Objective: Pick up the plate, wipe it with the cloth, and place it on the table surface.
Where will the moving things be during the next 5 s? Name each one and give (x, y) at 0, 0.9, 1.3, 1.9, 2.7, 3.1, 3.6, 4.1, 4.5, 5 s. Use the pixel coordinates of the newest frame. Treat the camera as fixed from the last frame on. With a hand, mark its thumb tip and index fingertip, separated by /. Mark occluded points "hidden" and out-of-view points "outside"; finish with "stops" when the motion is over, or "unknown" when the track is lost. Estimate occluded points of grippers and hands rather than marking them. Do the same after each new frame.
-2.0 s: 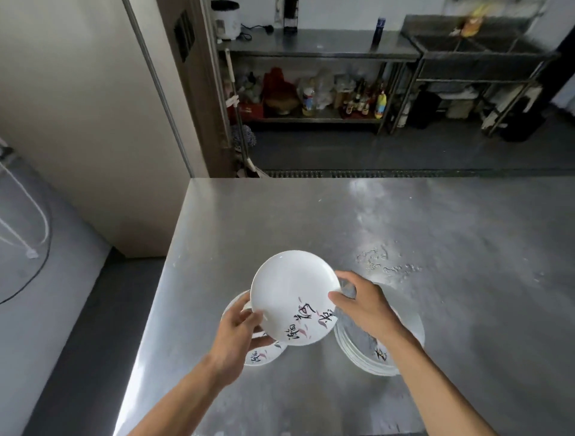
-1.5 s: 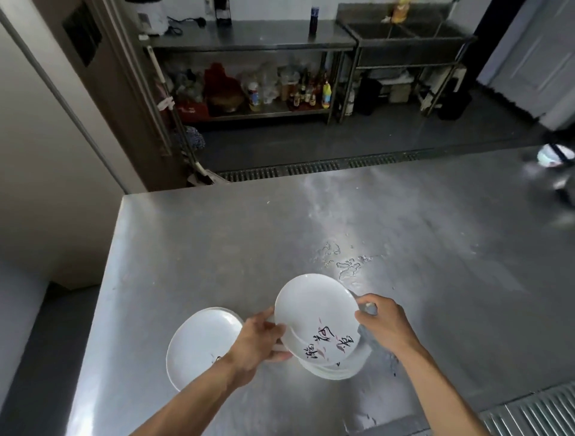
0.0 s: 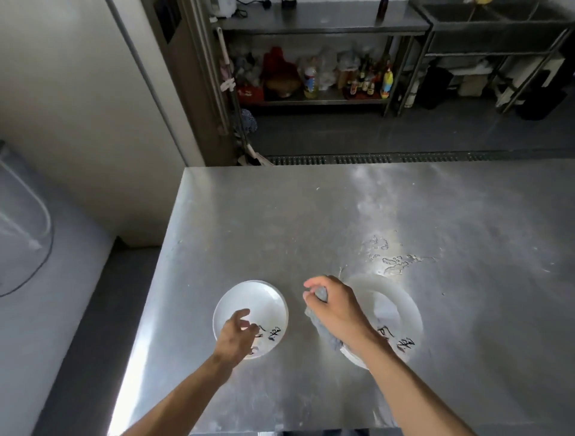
white plate with calligraphy: (251, 318) (249, 322) (251, 323) (246, 316) (203, 283) (197, 295) (192, 294) (165, 299) (194, 302) (164, 303)
gray cloth: (323, 322) (286, 344) (286, 339) (267, 292) (179, 309) (210, 284) (146, 317) (184, 290) (150, 304) (200, 287)
left hand: (257, 328)/(250, 314) (217, 340)/(223, 325) (214, 349)/(216, 331) (213, 343)/(210, 310) (172, 325)/(167, 282) (167, 333)/(147, 290) (154, 340)/(134, 296) (134, 343)/(113, 295) (155, 345)/(138, 295) (126, 346)/(95, 301)
right hand: (305, 294)/(303, 287) (273, 321)/(279, 321) (267, 318)/(278, 307) (271, 293)/(271, 273) (203, 310)/(170, 308) (232, 289)/(203, 276) (154, 324)/(136, 313) (190, 292)/(181, 288) (154, 311)/(136, 299) (208, 298)/(200, 295)

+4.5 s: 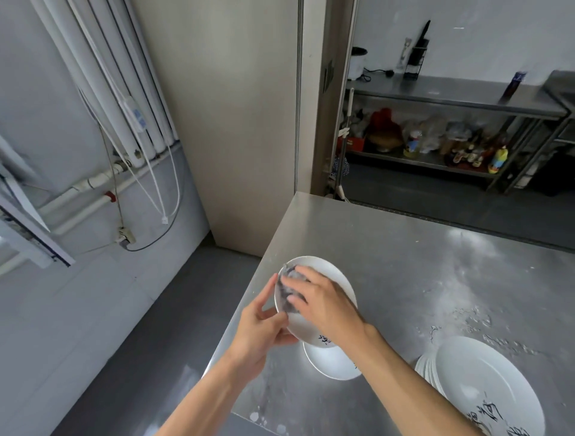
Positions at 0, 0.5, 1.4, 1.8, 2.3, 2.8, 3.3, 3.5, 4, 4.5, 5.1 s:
white plate with calligraphy: (315, 301) (291, 293) (305, 300) (316, 311) (324, 326) (325, 317) (327, 328) (330, 325) (311, 316) (313, 312) (291, 299)
gray cloth: (290, 288) (323, 290) (326, 338) (331, 338) (325, 292) (308, 299) (347, 309) (336, 296) (337, 298) (292, 301) (316, 317)
left hand: (287, 323)/(282, 277) (263, 314)/(253, 270) (275, 311)/(273, 296) (291, 329)/(306, 318) (308, 326)/(310, 311) (304, 318)/(310, 306) (310, 326)/(313, 312) (314, 322)/(317, 309) (293, 316)/(296, 299) (296, 309)/(304, 296) (271, 301)/(279, 287)
right hand: (292, 294)/(281, 280) (327, 302)/(321, 297) (316, 315)/(320, 309) (321, 315)/(322, 305) (334, 294)/(331, 277) (319, 318)/(301, 299) (341, 312)/(350, 306) (329, 301)/(332, 281) (335, 301)/(335, 287) (292, 312)/(286, 291) (314, 331)/(311, 311)

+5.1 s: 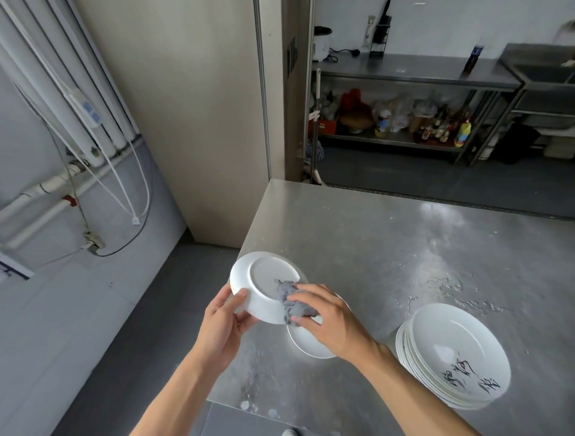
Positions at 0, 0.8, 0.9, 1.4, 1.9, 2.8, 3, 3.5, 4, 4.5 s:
white plate with calligraphy: (269, 287) (292, 287) (283, 281) (273, 280) (281, 286) (342, 296) (388, 310) (466, 348) (462, 350) (456, 348)
gray cloth: (295, 301) (266, 295) (267, 296) (326, 297) (314, 318) (390, 335) (443, 364) (529, 416) (525, 417) (515, 405)
left hand: (249, 291)/(255, 276) (277, 304)/(286, 291) (265, 294)/(274, 277) (247, 281)/(255, 265) (270, 287)/(277, 286) (303, 305)/(312, 280) (346, 312)/(357, 289) (429, 335)/(439, 325) (423, 339)/(428, 319) (416, 334)/(413, 314)
right hand: (294, 316)/(290, 296) (267, 300)/(263, 283) (273, 308)/(267, 290) (341, 311)/(331, 300) (325, 302)/(319, 296) (377, 303)/(379, 273) (429, 326)/(426, 288) (513, 381)/(517, 341) (514, 383)/(515, 345) (505, 367)/(509, 347)

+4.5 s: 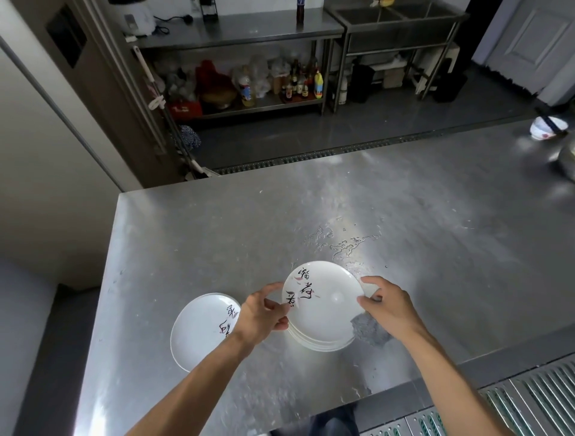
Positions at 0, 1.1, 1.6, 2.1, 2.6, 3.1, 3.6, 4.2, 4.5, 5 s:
white plate with calligraphy: (208, 333) (209, 333) (205, 334) (208, 335) (206, 337) (190, 325) (150, 324) (164, 333) (149, 331) (125, 342)
gray cloth: (371, 327) (242, 364) (244, 354) (246, 354) (240, 327) (181, 313) (132, 353) (141, 306) (116, 347) (140, 316)
left hand: (288, 306)/(284, 286) (163, 376)/(158, 353) (172, 366)/(175, 350) (177, 367)/(175, 354) (177, 376)/(172, 344) (160, 366)/(151, 335) (122, 379)/(109, 341) (129, 385)/(113, 341) (119, 382)/(105, 341) (95, 392)/(68, 353)
right hand: (359, 299)/(359, 280) (235, 340)/(237, 336) (237, 333)/(235, 330) (236, 332)/(233, 323) (241, 302)/(241, 294) (193, 325)/(180, 302) (151, 355)/(129, 344) (166, 318)/(118, 304) (121, 359)/(96, 350) (153, 325)/(138, 329)

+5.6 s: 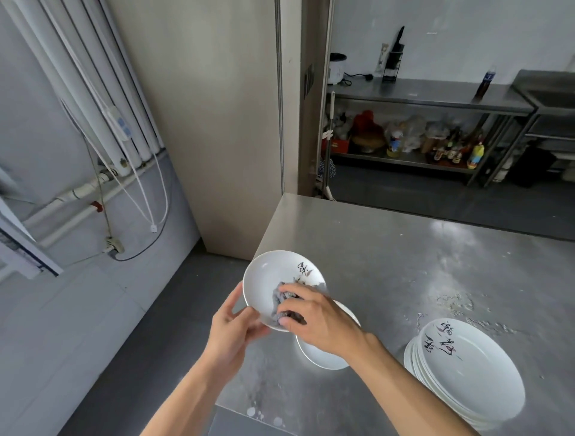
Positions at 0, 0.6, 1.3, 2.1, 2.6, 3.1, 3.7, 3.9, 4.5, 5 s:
white plate with calligraphy: (284, 290) (311, 295) (291, 296) (290, 284) (299, 288) (307, 295) (316, 300) (304, 294) (302, 294) (293, 293)
gray cloth: (287, 304) (276, 287) (313, 275) (322, 326) (332, 328) (332, 304) (320, 270) (302, 286) (303, 276) (322, 281)
left hand: (264, 313)/(259, 278) (282, 315)/(286, 285) (270, 314)/(265, 277) (269, 310)/(278, 294) (280, 319)/(293, 304) (290, 306)/(295, 301) (299, 304)/(301, 295) (287, 300)/(290, 293) (285, 299)/(285, 291) (276, 294)/(276, 287)
right hand: (283, 314)/(279, 313) (275, 296)/(275, 293) (323, 285)/(324, 284) (318, 300)/(317, 295) (328, 296)/(325, 292) (339, 283)/(335, 259) (317, 282)/(316, 259) (310, 300)/(299, 276) (310, 289)/(299, 265) (325, 290)/(320, 276)

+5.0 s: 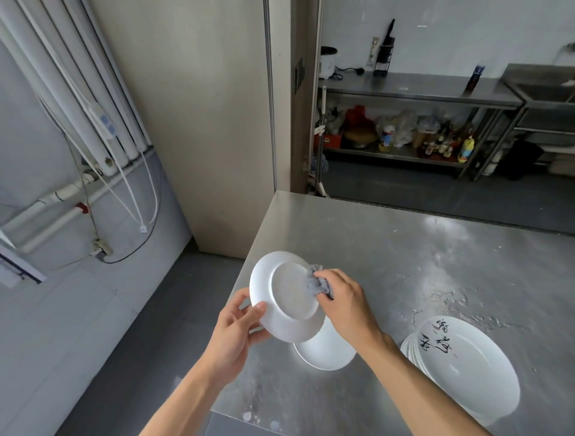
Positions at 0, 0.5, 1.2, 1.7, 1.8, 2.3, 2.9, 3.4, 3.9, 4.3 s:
white plate with calligraphy: (287, 297) (298, 296) (271, 289) (308, 320) (303, 308) (269, 291) (301, 312) (356, 303) (457, 347) (469, 362)
gray cloth: (317, 282) (277, 284) (296, 311) (283, 276) (273, 292) (308, 327) (335, 329) (406, 354) (514, 410) outside
left hand: (270, 299)/(270, 291) (279, 296)/(285, 283) (249, 296)/(256, 286) (285, 311)/(291, 298) (278, 308)/(286, 293) (247, 294)/(252, 295) (267, 304)/(263, 296) (324, 307)/(324, 288) (423, 336)/(426, 320) (435, 348)/(440, 326)
right hand: (320, 292)/(315, 277) (284, 294)/(269, 269) (305, 326)/(289, 309) (293, 290)/(278, 273) (286, 304)/(267, 289) (294, 329)/(299, 304) (331, 303)/(347, 314) (389, 313)/(392, 308) (511, 387)/(494, 347) (525, 410)/(512, 371)

